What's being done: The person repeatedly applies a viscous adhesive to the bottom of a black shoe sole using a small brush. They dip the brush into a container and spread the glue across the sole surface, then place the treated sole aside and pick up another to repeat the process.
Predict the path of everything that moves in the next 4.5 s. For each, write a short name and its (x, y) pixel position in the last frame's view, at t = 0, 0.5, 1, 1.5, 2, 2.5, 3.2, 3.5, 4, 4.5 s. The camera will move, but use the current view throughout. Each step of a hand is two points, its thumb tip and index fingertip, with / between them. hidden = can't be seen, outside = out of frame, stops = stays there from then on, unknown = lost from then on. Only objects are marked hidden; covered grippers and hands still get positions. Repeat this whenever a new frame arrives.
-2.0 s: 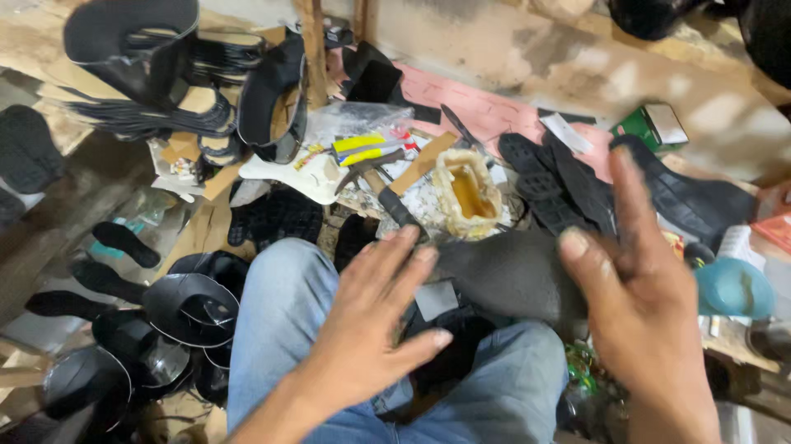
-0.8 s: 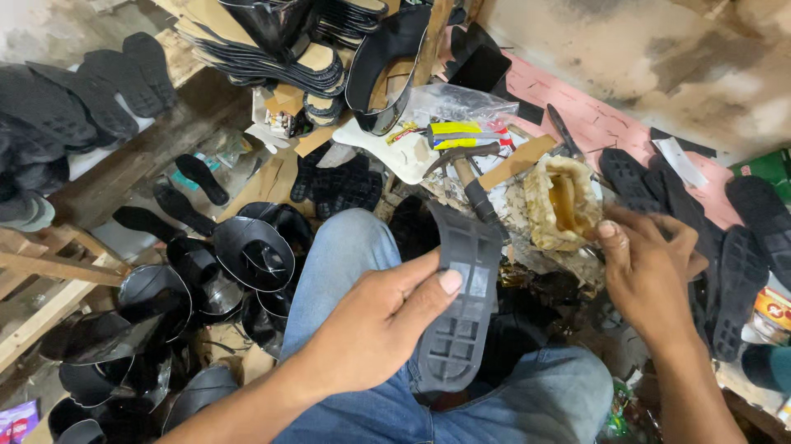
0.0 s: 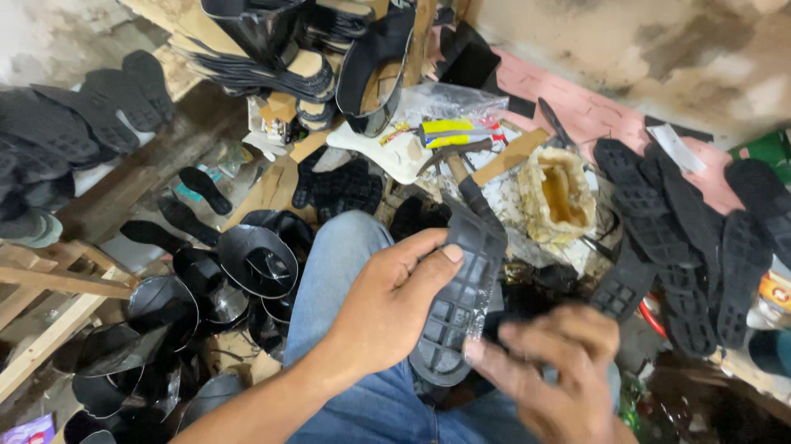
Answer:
black rubber shoe sole: (460, 294) (458, 272) (401, 224) (451, 257) (446, 299) (414, 278) (450, 326) (459, 325) (457, 294) (439, 300)
left hand: (456, 259)/(480, 255) (456, 287)/(465, 232) (448, 278)/(388, 211) (452, 278)/(426, 201) (457, 294)/(456, 241) (426, 307)/(419, 247) (441, 344)/(466, 267) (451, 349)/(478, 272) (457, 320)/(464, 252) (443, 297)/(443, 235)
right hand: (493, 341)/(482, 333) (519, 323)/(497, 296) (503, 335)/(478, 318) (513, 306)/(595, 271) (520, 314)/(523, 261) (538, 246)/(565, 193) (537, 304)/(526, 258) (534, 316)/(507, 287) (504, 323)/(504, 268) (506, 324)/(486, 291)

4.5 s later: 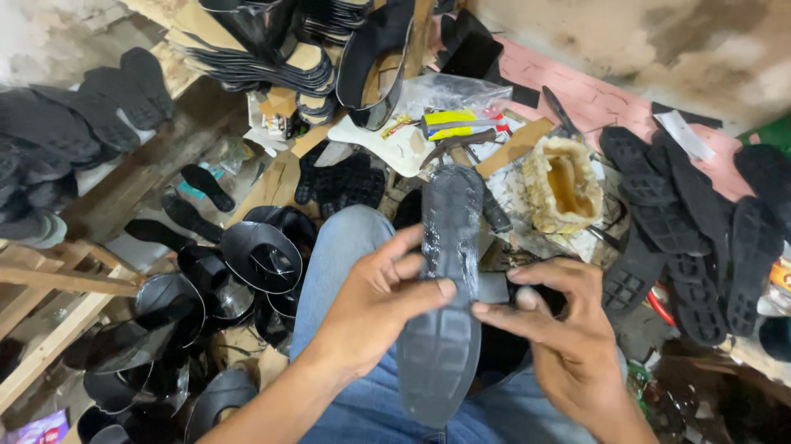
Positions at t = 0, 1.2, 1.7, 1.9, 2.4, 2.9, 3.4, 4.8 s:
black rubber shoe sole: (445, 294) (469, 260) (490, 284) (498, 284) (479, 300) (462, 284) (454, 278) (468, 246)
left hand: (449, 290)/(448, 228) (455, 300)/(455, 220) (462, 337)/(489, 257) (466, 343)/(496, 267) (459, 327)/(474, 239) (446, 295)/(451, 228) (458, 321)/(435, 210) (437, 272)/(413, 189)
right hand: (513, 316)/(492, 284) (606, 240)/(585, 212) (581, 319)/(595, 301) (580, 322)/(595, 314) (542, 293)/(514, 282) (525, 309)/(496, 306) (538, 290)/(501, 278) (561, 230)/(578, 204)

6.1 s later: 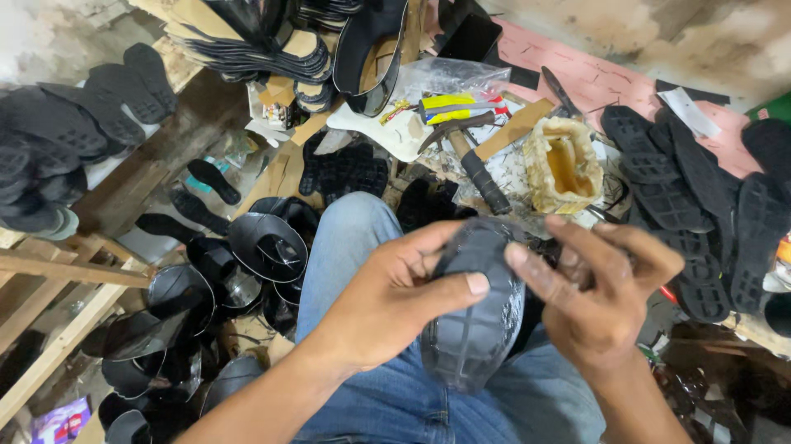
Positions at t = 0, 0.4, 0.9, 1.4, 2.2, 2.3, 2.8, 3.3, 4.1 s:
black rubber shoe sole: (475, 306) (470, 285) (433, 263) (417, 261) (435, 268) (445, 270) (456, 305) (459, 286) (431, 270)
left hand: (479, 284)/(497, 238) (469, 270)/(477, 227) (440, 257)/(432, 202) (416, 230)/(422, 204) (432, 292)/(440, 219) (441, 297)/(451, 215) (450, 323)/(472, 221) (452, 310)/(463, 211) (373, 220)/(437, 207)
right hand: (569, 251)/(507, 253) (550, 259)/(542, 198) (515, 279)/(482, 239) (490, 297)/(518, 222) (590, 182)/(579, 164) (560, 232)/(540, 198) (541, 250)/(480, 218) (540, 272)/(477, 243) (511, 234)/(538, 172)

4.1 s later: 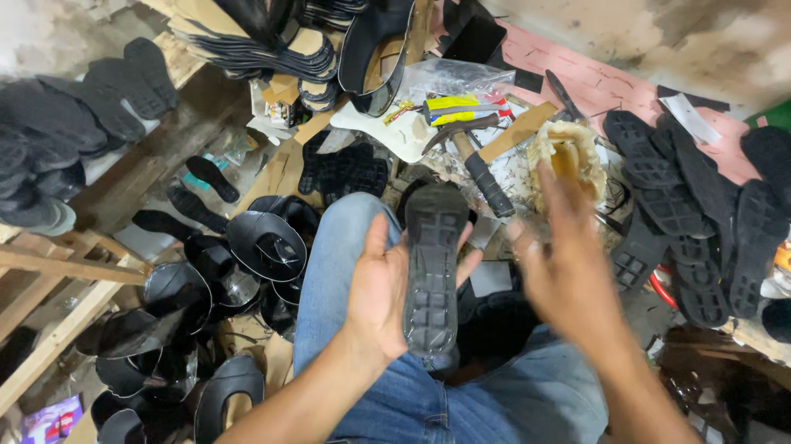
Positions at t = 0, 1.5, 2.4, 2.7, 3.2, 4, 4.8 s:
black rubber shoe sole: (434, 271) (462, 252) (245, 238) (259, 285) (164, 203) (167, 193) (167, 193)
black rubber shoe sole: (702, 178) (702, 178) hidden hidden hidden (766, 172) (432, 280)
left hand: (376, 220)/(441, 209) (384, 202)/(461, 183) (228, 227)/(260, 220) (248, 265)/(265, 267) (130, 186)/(147, 195) (251, 215)/(261, 206) (430, 268)/(450, 255)
right hand: (515, 237)/(543, 175) (518, 292)/(445, 277) (523, 273)/(526, 238) (521, 289)/(535, 262) (514, 322)/(523, 288) (790, 220)/outside (557, 202)/(571, 165)

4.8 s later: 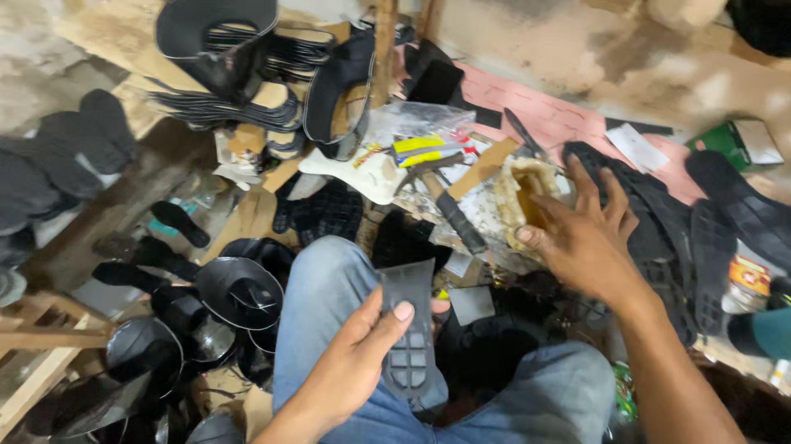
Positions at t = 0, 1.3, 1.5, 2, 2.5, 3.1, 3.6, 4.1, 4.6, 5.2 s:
black rubber shoe sole: (409, 331) (449, 322) (440, 300) (437, 321) (377, 261) (461, 315) (404, 296) (404, 331) (435, 345) (438, 353)
left hand: (408, 311)/(428, 294) (443, 302)/(463, 291) (430, 292)/(451, 283) (427, 285)/(442, 283) (381, 264)/(366, 240) (437, 337)/(431, 323) (359, 258)/(402, 246) (410, 335)/(417, 281) (428, 351)/(444, 286) (433, 365)/(453, 294)
right hand: (526, 232)/(535, 195) (508, 331)/(488, 299) (476, 370)/(460, 364) (491, 337)/(458, 329) (503, 361)/(472, 346) (553, 304)/(617, 246) (476, 345)/(511, 250) (531, 196)/(542, 172) (508, 317)/(476, 297) (531, 296)/(480, 291)

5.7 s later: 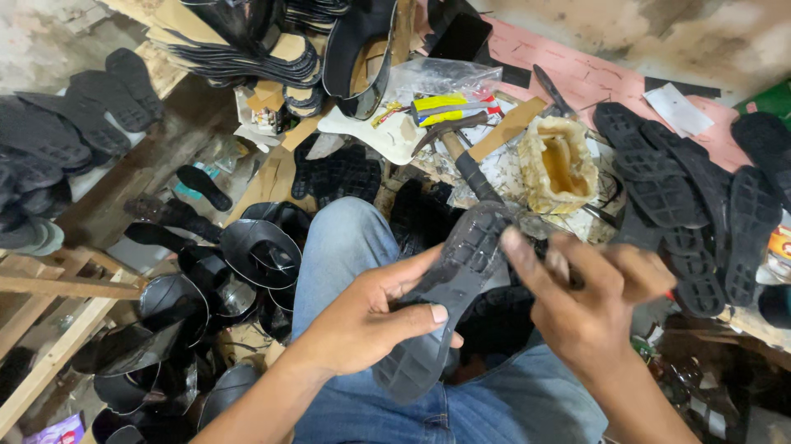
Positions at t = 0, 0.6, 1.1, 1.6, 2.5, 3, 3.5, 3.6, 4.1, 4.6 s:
black rubber shoe sole: (445, 300) (423, 276) (428, 263) (458, 280) (444, 274) (416, 239) (401, 226) (392, 226) (436, 207) (436, 245)
left hand: (441, 313)/(457, 247) (426, 270)/(435, 237) (423, 296)/(427, 235) (447, 312)/(460, 248) (441, 295)/(444, 231) (434, 277)/(419, 205) (421, 253)/(380, 195) (419, 252)/(366, 196) (425, 259)/(397, 188) (424, 266)/(414, 191)
right hand: (534, 268)/(496, 255) (528, 256)/(496, 231) (565, 155)/(578, 136) (532, 253)/(502, 242) (506, 273)/(472, 263) (504, 290)/(475, 281) (465, 316)/(456, 297) (464, 317)/(454, 295) (547, 208)/(573, 183) (553, 198)/(578, 184)

